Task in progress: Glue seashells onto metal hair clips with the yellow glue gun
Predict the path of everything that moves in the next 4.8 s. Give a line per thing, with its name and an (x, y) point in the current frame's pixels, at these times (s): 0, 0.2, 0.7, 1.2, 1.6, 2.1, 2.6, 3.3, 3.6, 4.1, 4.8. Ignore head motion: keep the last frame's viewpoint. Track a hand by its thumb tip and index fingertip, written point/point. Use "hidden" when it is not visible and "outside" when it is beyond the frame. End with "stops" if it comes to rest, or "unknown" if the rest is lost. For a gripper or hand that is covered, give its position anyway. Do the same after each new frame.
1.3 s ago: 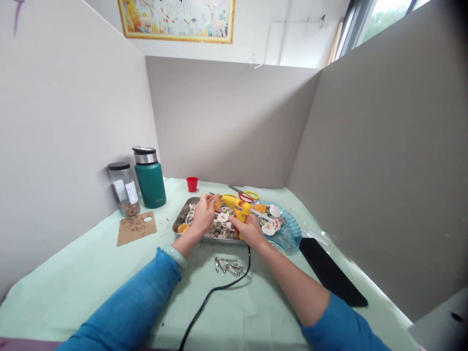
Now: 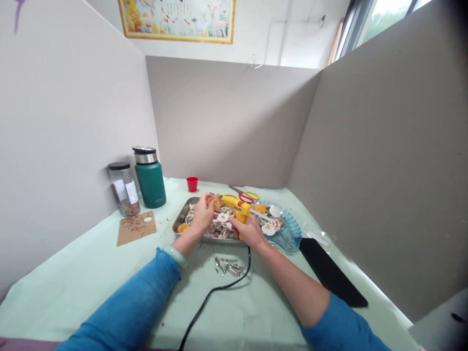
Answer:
yellow glue gun: (240, 208) (240, 208) (240, 207) (240, 208) (240, 207) (240, 208) (242, 207) (249, 204) (252, 202) stops
orange seashell: (217, 204) (217, 204) (218, 204) (217, 205) (217, 204) (217, 204) (218, 204) (229, 208) (231, 209) stops
left hand: (216, 198)/(214, 197) (215, 199)/(213, 197) (216, 200)/(215, 198) (215, 200)/(214, 198) (214, 199)/(213, 197) (214, 199)/(214, 197) (217, 198)/(215, 198) (230, 204)/(228, 204) (232, 205)/(229, 204) (232, 208)/(233, 207) (232, 207)/(232, 208)
right hand: (230, 218)/(234, 229) (231, 218)/(234, 230) (230, 217)/(233, 229) (230, 217)/(234, 230) (230, 218)/(234, 230) (230, 218)/(234, 230) (231, 216)/(234, 223) (235, 212)/(238, 213) (239, 211)/(242, 211) stops

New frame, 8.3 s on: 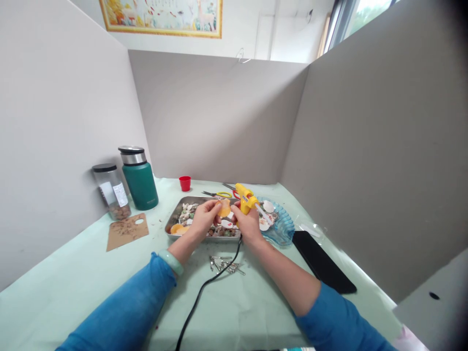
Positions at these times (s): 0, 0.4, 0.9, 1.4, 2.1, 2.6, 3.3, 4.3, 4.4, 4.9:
yellow glue gun: (246, 197) (246, 198) (244, 199) (242, 199) (242, 199) (238, 203) (233, 207) (235, 206) (234, 206) (237, 203)
orange seashell: (224, 208) (223, 208) (220, 209) (222, 211) (221, 214) (211, 206) stops
left hand: (225, 204)/(225, 206) (223, 204)/(223, 207) (222, 201)/(220, 208) (224, 203)/(221, 209) (225, 204)/(224, 209) (210, 196)/(210, 201) stops
right hand: (233, 206)/(236, 206) (233, 206)/(236, 205) (230, 207)/(233, 207) (229, 209)/(232, 209) (229, 209)/(232, 209) (227, 210)/(228, 214) (223, 218)/(224, 221) (224, 216)/(226, 219) (224, 216)/(225, 220) (227, 212)/(227, 216)

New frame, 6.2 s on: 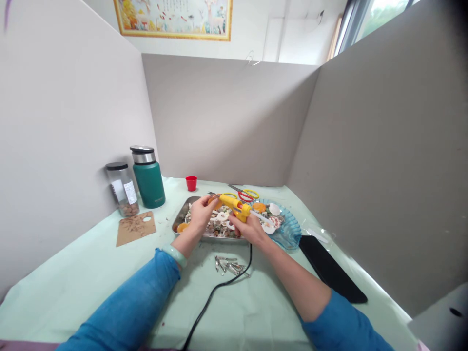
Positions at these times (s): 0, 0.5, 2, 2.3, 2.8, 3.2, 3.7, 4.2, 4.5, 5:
yellow glue gun: (240, 207) (241, 207) (251, 200) (251, 200) (252, 199) (251, 199) (251, 199) (250, 200) (250, 200) (243, 206)
orange seashell: (218, 205) (219, 205) (228, 210) (228, 212) (230, 213) (229, 213) (229, 213) (227, 214) (228, 213) (219, 205)
left hand: (219, 200)/(218, 199) (219, 199)/(219, 199) (229, 205)/(229, 209) (230, 206)/(230, 209) (231, 208)/(231, 211) (230, 207)/(230, 211) (231, 208)/(230, 211) (230, 208)/(230, 211) (229, 207)/(229, 211) (219, 202)/(218, 203)
right hand: (229, 217)/(231, 221) (230, 217)/(231, 221) (236, 209)/(239, 208) (237, 208)/(240, 207) (237, 209)/(240, 207) (237, 210)/(240, 208) (236, 210)/(239, 208) (236, 211)/(238, 209) (236, 210)/(238, 209) (235, 217)/(234, 217)

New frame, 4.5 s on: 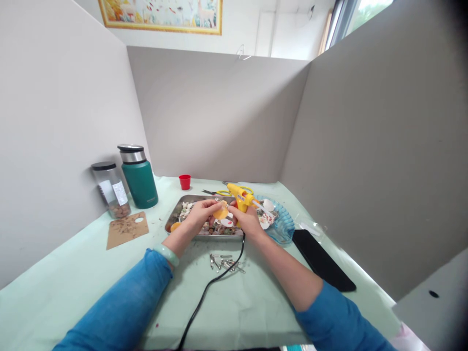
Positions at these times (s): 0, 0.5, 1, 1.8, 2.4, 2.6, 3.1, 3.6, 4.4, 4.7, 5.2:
yellow glue gun: (244, 197) (236, 203) stops
orange seashell: (222, 211) (213, 203) stops
left hand: (222, 205)/(222, 208) (213, 200)/(212, 201) (211, 197)/(210, 202) (212, 198)/(212, 200) stops
right hand: (230, 207)/(232, 206) (228, 214)/(228, 214) stops

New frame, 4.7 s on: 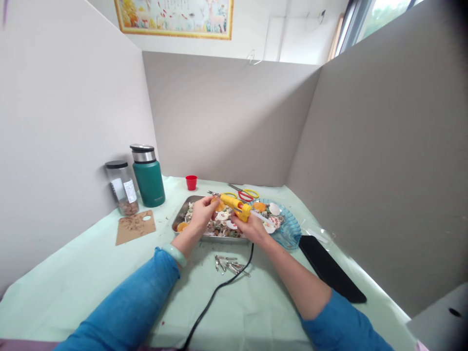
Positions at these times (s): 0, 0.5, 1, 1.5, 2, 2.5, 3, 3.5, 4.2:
yellow glue gun: (241, 207) (241, 207) (241, 207) (248, 201) stops
orange seashell: (220, 205) (221, 205) (221, 205) (224, 205) (231, 212) (231, 211) (232, 212) stops
left hand: (220, 201)/(220, 202) (220, 201)/(220, 202) (219, 200)/(219, 201) (223, 202)/(223, 204) (232, 211)/(230, 213) stops
right hand: (233, 217)/(232, 219) (233, 218)/(233, 218) (233, 218)/(233, 218) (236, 209)/(238, 209) stops

